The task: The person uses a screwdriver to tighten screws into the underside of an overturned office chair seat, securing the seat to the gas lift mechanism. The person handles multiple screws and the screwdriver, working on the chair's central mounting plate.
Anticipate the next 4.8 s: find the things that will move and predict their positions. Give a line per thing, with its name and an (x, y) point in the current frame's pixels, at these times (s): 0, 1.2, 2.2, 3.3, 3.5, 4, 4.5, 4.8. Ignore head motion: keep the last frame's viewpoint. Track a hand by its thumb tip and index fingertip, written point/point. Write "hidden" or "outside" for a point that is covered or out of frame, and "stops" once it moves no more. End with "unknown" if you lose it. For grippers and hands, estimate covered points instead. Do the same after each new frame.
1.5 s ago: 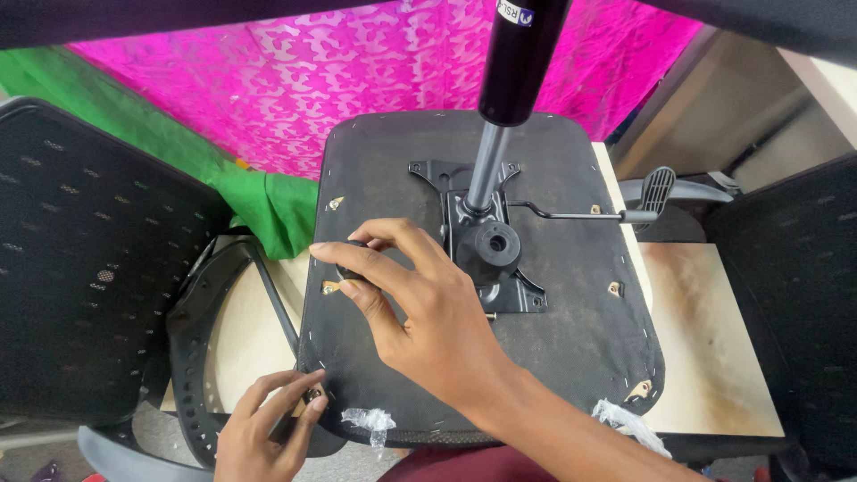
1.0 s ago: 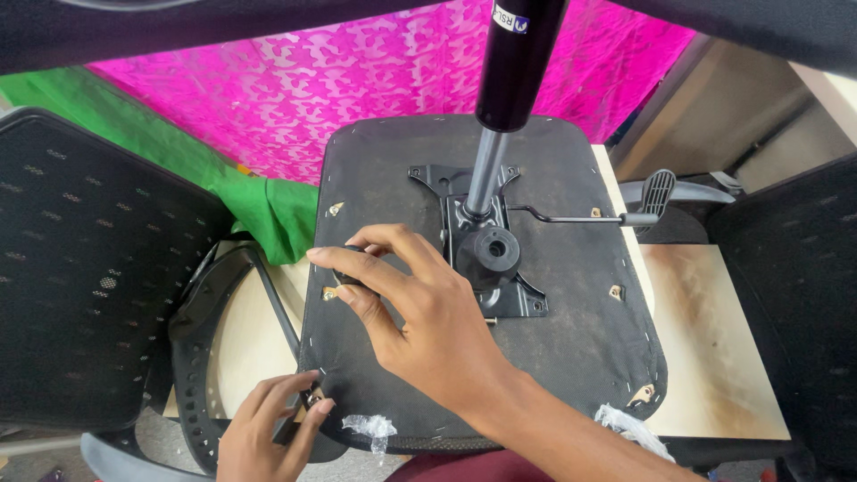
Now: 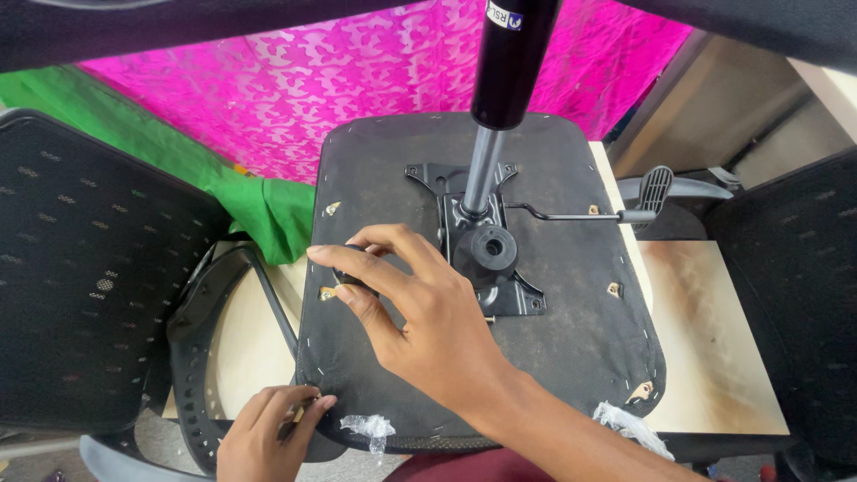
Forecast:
left hand: (333, 402)/(311, 392) (313, 403)/(322, 386) (331, 388)/(301, 398) (319, 400)/(321, 385) (321, 400)/(312, 394) (333, 394)/(307, 384) (327, 400)/(316, 390) (325, 394)/(315, 387)

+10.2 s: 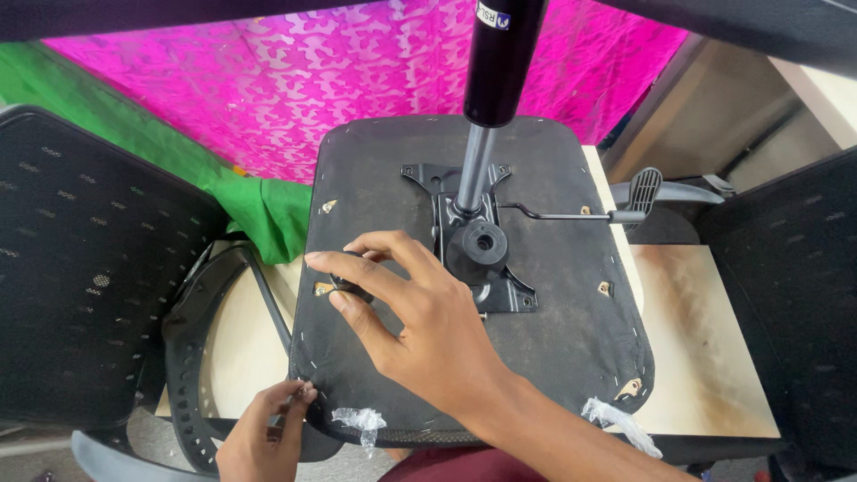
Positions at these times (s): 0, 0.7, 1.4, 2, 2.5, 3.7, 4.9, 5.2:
black-handled screwdriver: (345, 270) (346, 272) (415, 205) (345, 231) (328, 236) (296, 244) (329, 233) (321, 228)
silver screw: (301, 390) (293, 389) (436, 334) hidden hidden hidden hidden hidden
left hand: (311, 396)/(299, 387) (315, 382)/(289, 391) (445, 341)/(439, 329) (357, 296)/(340, 298) (326, 293)/(317, 286) (332, 297)/(310, 293) (326, 293)/(315, 289) (325, 290)/(314, 284)
right hand: (332, 302)/(315, 259) (331, 301)/(313, 258) (408, 209)/(415, 163) (336, 239)/(326, 197) (318, 250)/(305, 203) (275, 266)/(257, 222) (326, 242)/(305, 187) (314, 244)/(298, 196)

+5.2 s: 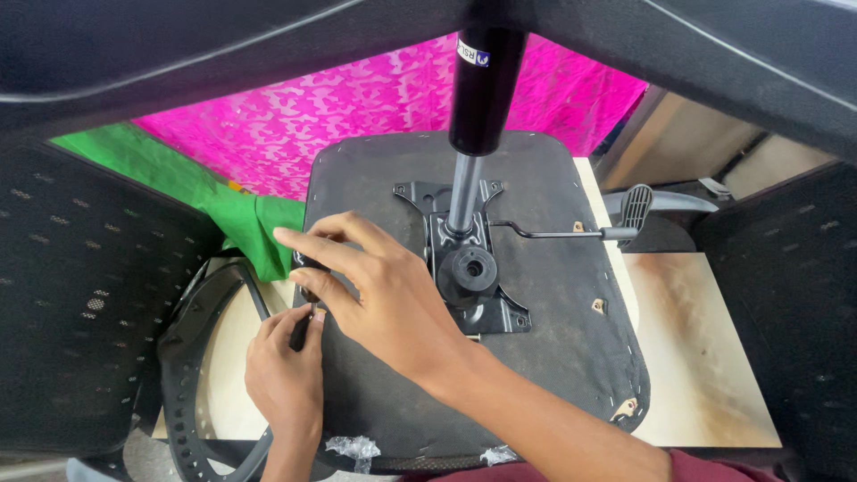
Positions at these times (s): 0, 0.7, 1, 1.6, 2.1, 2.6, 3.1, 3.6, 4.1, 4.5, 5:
black-handled screwdriver: (307, 265) (297, 262) (295, 272) (291, 268) (294, 268) (295, 267) (288, 269) (292, 276) stops
right hand: (300, 281)/(284, 235) (299, 262)/(277, 216) (287, 289)/(277, 248) (283, 280)/(267, 232) (293, 276)/(276, 223) (298, 270)/(281, 216) (281, 274)/(264, 227) (274, 303)/(266, 237) (279, 297)/(272, 244) stops

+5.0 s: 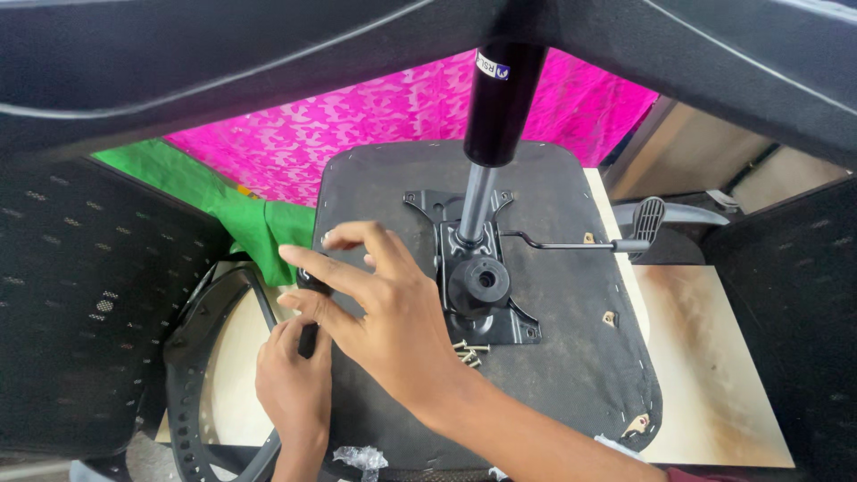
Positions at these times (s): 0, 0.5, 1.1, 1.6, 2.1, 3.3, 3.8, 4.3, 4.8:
black-handled screwdriver: (312, 283) (312, 287) (295, 282) (295, 279) (300, 273) (311, 276) (311, 278) (309, 285) (308, 277)
left hand: (326, 327)/(311, 323) (327, 328)/(312, 321) (320, 326)/(302, 294) (314, 312)/(289, 265) (320, 307)/(290, 248) (334, 298)/(284, 261) (330, 297)/(286, 257) (335, 302)/(297, 282) (322, 305)/(279, 273)
right hand: (293, 303)/(293, 250) (288, 302)/(282, 251) (303, 291)/(275, 244) (303, 286)/(276, 233) (299, 281)/(281, 227) (297, 299)/(292, 244) (299, 304)/(293, 252) (293, 306)/(285, 248) (293, 306)/(278, 257)

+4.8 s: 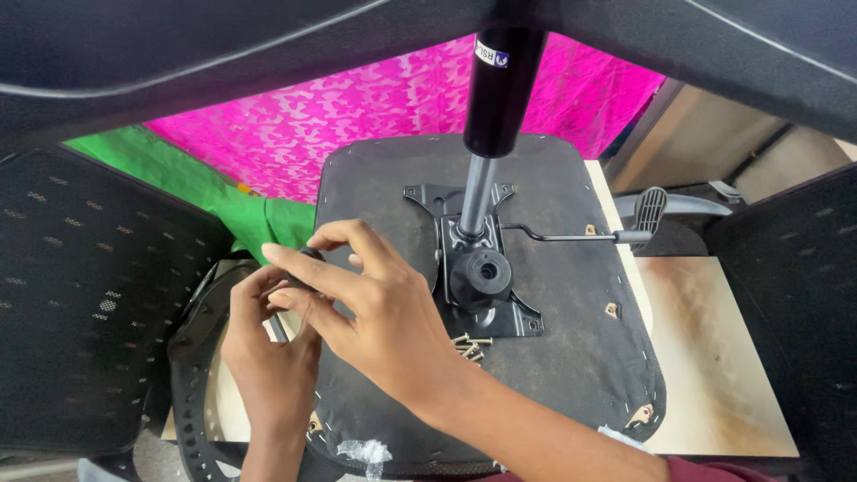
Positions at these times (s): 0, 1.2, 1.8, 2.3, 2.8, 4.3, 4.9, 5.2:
black-handled screwdriver: (307, 272) (302, 267) (299, 270) (303, 262) (302, 263) (319, 260) (329, 267) (320, 259)
left hand: (322, 300)/(278, 268) (323, 299)/(284, 251) (323, 301)/(294, 259) (321, 299)/(290, 251) (317, 294)/(286, 248) (331, 293)/(296, 260) (339, 290)/(303, 256) (328, 294)/(306, 244)
right hand: (291, 300)/(276, 251) (314, 284)/(279, 221) (308, 281)/(282, 227) (304, 273)/(286, 223) (309, 282)/(289, 227) (304, 282)/(288, 229) (309, 289)/(304, 242) (318, 273)/(307, 216)

